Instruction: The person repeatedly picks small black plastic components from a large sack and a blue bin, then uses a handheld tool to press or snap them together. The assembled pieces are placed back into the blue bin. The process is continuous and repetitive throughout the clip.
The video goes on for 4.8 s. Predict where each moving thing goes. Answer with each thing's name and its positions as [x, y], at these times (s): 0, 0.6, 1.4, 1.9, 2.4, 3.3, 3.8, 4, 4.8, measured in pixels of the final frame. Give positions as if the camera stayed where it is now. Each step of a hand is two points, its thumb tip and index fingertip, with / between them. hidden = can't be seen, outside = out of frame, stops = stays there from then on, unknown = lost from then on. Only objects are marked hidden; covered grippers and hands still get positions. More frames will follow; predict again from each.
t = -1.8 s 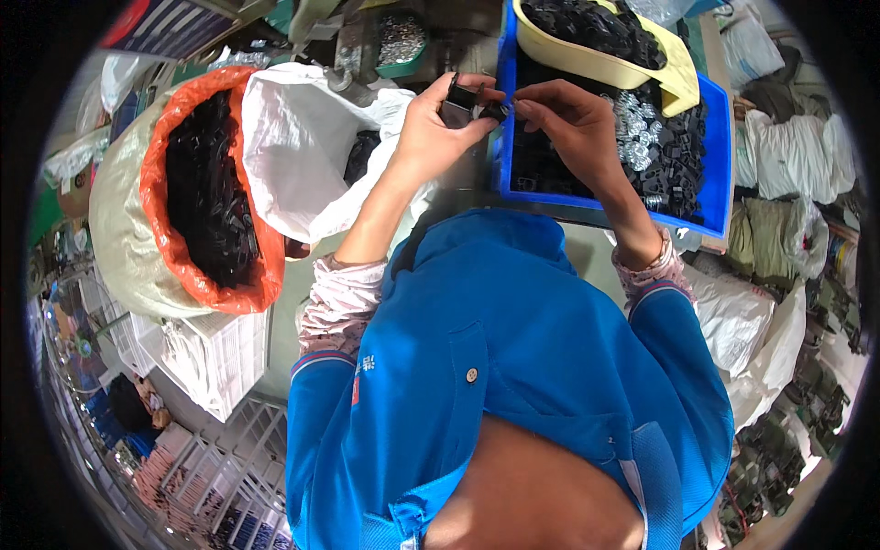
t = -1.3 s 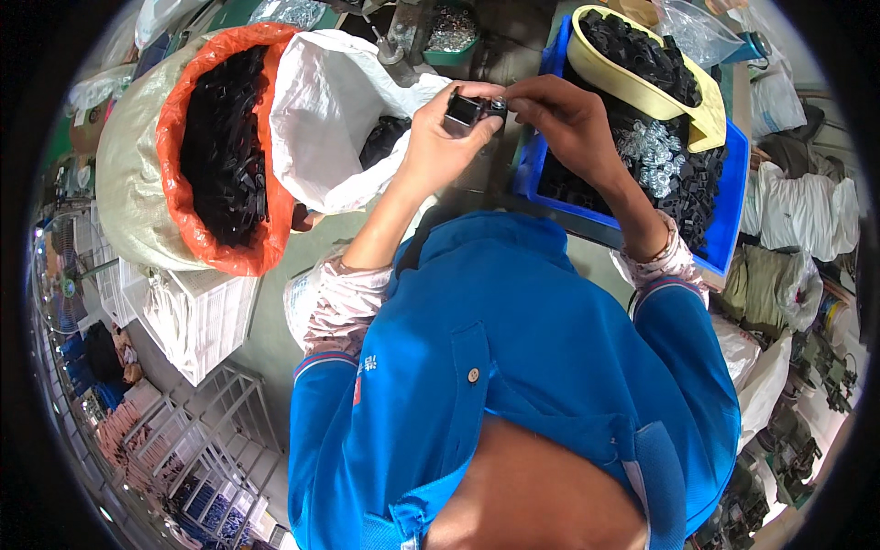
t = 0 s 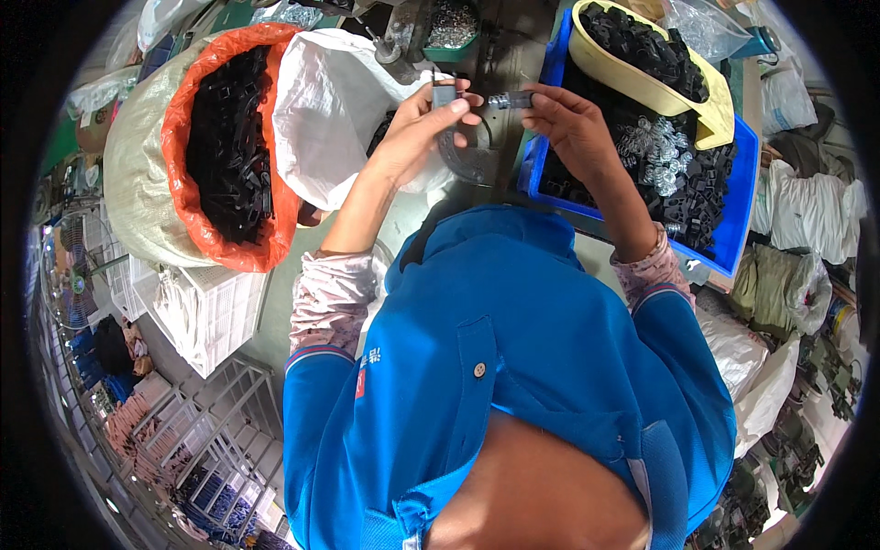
curved black plastic handle: [445, 126] [475, 163] [480, 163] [498, 153] [536, 128] [477, 93] [390, 88] [380, 76] [371, 48]
small black plastic slider: [517, 99] [521, 106] [516, 120] [536, 116] [562, 121] hidden hidden hidden hidden
small metal spring: [496, 100] [507, 122] hidden hidden hidden hidden hidden hidden hidden
black plastic hinge piece: hidden hidden hidden hidden hidden [603, 56] [442, 61] [430, 57] [407, 41]
left hand: [463, 106]/[466, 89] [484, 148]/[503, 129] [490, 140]/[505, 131] [514, 137]/[524, 129] [552, 137]/[545, 118] [483, 108]/[458, 114] [396, 105]/[370, 113] [382, 94]/[357, 105] [354, 72]/[346, 64]
right hand: [540, 98]/[525, 88] [538, 97]/[529, 90] [527, 113]/[523, 108] [549, 117]/[547, 111] [574, 125]/[568, 118] [625, 70]/[620, 53] [448, 72]/[445, 52] [439, 70]/[435, 52] [407, 55]/[401, 33]

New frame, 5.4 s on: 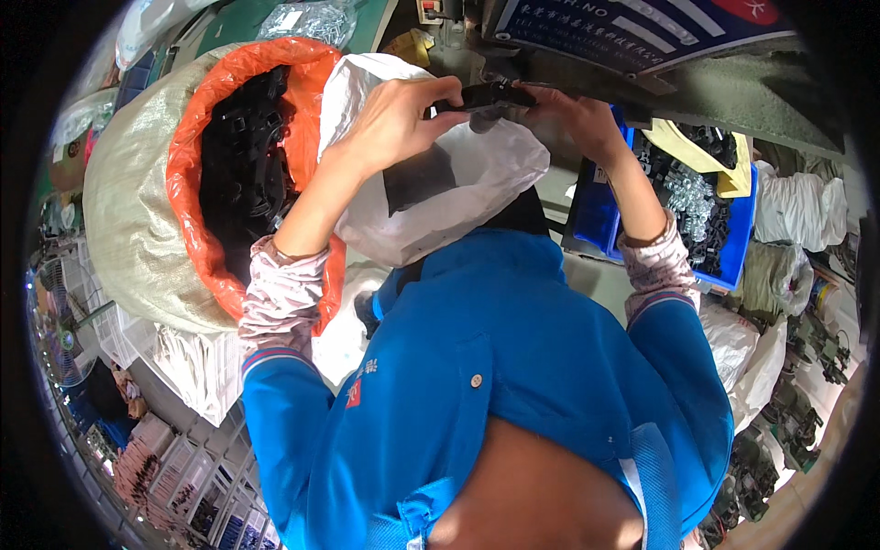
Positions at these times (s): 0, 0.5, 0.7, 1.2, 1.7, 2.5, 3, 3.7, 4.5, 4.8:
curved black plastic handle: [470, 98] [466, 105] [491, 91] hidden hidden hidden hidden hidden hidden hidden
curved black plastic handle: hidden hidden hidden hidden hidden [629, 196] [639, 200] [667, 199] [612, 170] [590, 166]
small black plastic slider: hidden hidden hidden hidden hidden hidden [657, 234] [674, 221] [627, 191] [614, 195]
left hand: [458, 118]/[454, 100] [462, 122]/[454, 104] [474, 121]/[465, 100] [273, 224]/[267, 211] [237, 246]/[233, 242] [647, 223]/[641, 220] [656, 236]/[655, 218] [669, 231]/[674, 213] [624, 204]/[619, 181] [610, 196]/[603, 173]
right hand: [528, 99]/[520, 83] [529, 78]/[527, 59] [539, 71]/[539, 55] [529, 76]/[524, 70] [483, 81]/[477, 79] [667, 263]/[678, 251] [692, 245]/[700, 238] [696, 241]/[697, 227] [647, 195]/[644, 187] [635, 181]/[628, 176]

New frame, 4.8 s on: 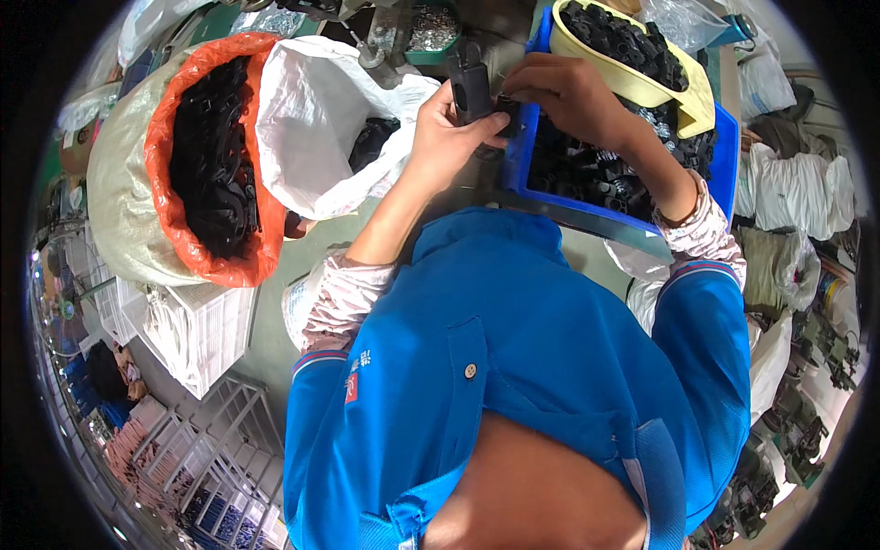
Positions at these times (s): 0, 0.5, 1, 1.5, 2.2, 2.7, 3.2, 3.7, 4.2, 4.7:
curved black plastic handle: [472, 91] [425, 95] [431, 89] [417, 93] [467, 148] [478, 151] [492, 142] [550, 108] [519, 101] [395, 97]
small black plastic slider: [507, 118] [466, 106] [485, 102] [494, 86] [516, 89] [515, 101] [525, 103] hidden hidden hidden
small metal spring: hidden [458, 91] [466, 98] [473, 84] [502, 108] hidden hidden hidden hidden hidden
black plastic hinge piece: hidden hidden hidden hidden hidden hidden hidden hidden [679, 82] [471, 75]
left hand: [501, 119]/[491, 98] [461, 105]/[450, 83] [458, 101]/[453, 96] [436, 97]/[433, 84] [478, 136]/[491, 119] [486, 140]/[496, 120] [505, 128]/[514, 115] [545, 127]/[533, 117] [519, 115]/[501, 113] [406, 114]/[384, 126]
right hand: [525, 97]/[512, 91] [487, 99]/[479, 74] [502, 110]/[492, 91] [519, 90]/[508, 79] [535, 77]/[519, 67] [532, 92]/[519, 83] [541, 95]/[534, 90] [584, 118]/[577, 103] [665, 76]/[679, 79] [496, 65]/[477, 63]

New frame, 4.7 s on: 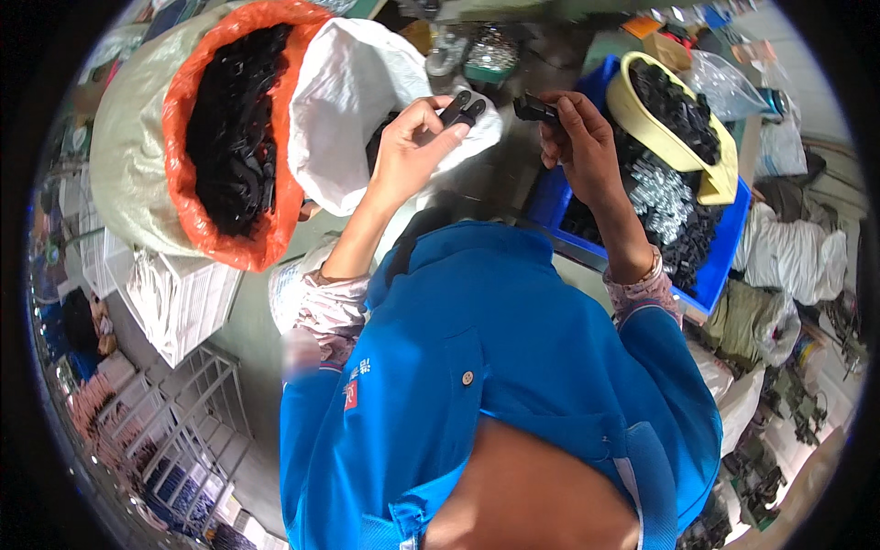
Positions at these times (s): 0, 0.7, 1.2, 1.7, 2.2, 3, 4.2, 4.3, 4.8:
curved black plastic handle: [455, 113] [429, 94] [421, 66] [425, 55] [419, 54] hidden hidden hidden hidden
black plastic hinge piece: [535, 110] [480, 81] [467, 61] [470, 57] [466, 52] hidden hidden hidden hidden
curved black plastic handle: hidden hidden hidden hidden hidden [263, 109] [423, 134] [448, 138] [604, 148]
left hand: [463, 133]/[438, 139] [427, 115]/[396, 118] [411, 84]/[393, 79] [422, 70]/[429, 45] [406, 65]/[407, 54] [273, 124]/[263, 114] [454, 147]/[445, 138] [478, 150]/[478, 144] [587, 146]/[604, 134]
right hand: [562, 107]/[542, 98] [476, 90]/[473, 78] [456, 71]/[455, 53] [467, 64]/[465, 61] [495, 57]/[495, 45] [528, 54]/[528, 47] [416, 46]/[416, 44] [428, 51]/[425, 45] [625, 282]/[627, 276]

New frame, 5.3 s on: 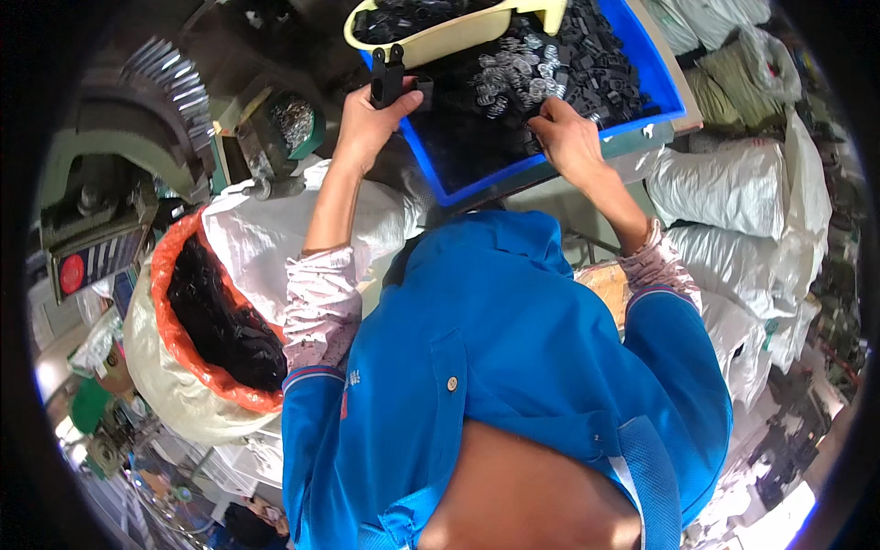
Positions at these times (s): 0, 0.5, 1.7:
curved black plastic handle: [388, 82] [397, 139] [336, 168]
small black plastic slider: [422, 94] [430, 132] [381, 142]
small metal spring: hidden [445, 124] [368, 153]
left hand: [421, 99]/[413, 85] [433, 152]/[427, 126] [367, 167]/[360, 162]
right hand: [544, 132]/[541, 127] [453, 117]/[454, 117] [395, 135]/[384, 126]

